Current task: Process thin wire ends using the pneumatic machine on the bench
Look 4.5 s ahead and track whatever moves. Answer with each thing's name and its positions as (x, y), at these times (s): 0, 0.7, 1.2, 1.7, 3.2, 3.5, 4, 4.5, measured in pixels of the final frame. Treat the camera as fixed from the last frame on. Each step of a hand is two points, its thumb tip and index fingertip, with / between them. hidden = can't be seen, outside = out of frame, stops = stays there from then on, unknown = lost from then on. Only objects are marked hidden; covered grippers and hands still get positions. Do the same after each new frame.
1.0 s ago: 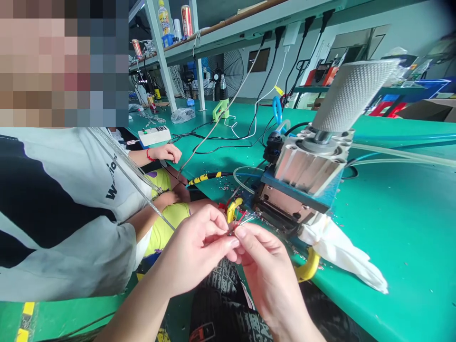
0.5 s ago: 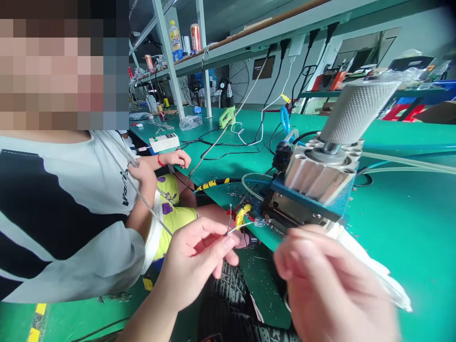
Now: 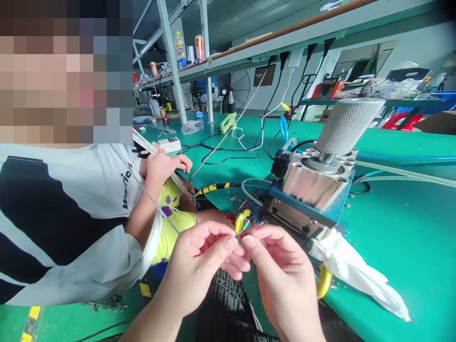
silver braided cable with thin colored wire ends: (167, 219) (173, 223) (176, 225) (179, 220) (189, 236) (190, 234) (193, 231) (192, 231)
left hand: (235, 234)/(235, 238) (248, 247)/(245, 251) (243, 244)/(246, 252) (240, 243)/(240, 261) (254, 248)/(255, 263) (257, 252)/(258, 265) (255, 245)/(251, 263) (254, 244)/(250, 258)
right hand: (247, 238)/(252, 240) (250, 242)/(250, 251) (248, 236)/(244, 241) (247, 241)/(242, 248) (259, 236)/(261, 255) (257, 237)/(260, 258) (262, 238)/(257, 250) (260, 239)/(254, 244)

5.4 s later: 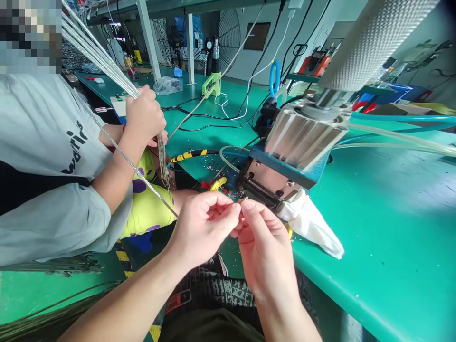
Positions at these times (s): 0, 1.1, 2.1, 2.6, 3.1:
silver braided cable with thin colored wire ends: (164, 201) (174, 192) (174, 194) (157, 198) (146, 193)
left hand: (242, 205)/(238, 221) (250, 187)/(240, 198) (248, 186)/(243, 196) (233, 193)/(229, 207) (232, 199)/(227, 219)
right hand: (246, 202)/(242, 207) (245, 203)/(245, 205) (247, 205)/(245, 206) (240, 206)/(235, 206) (235, 196)/(229, 203)

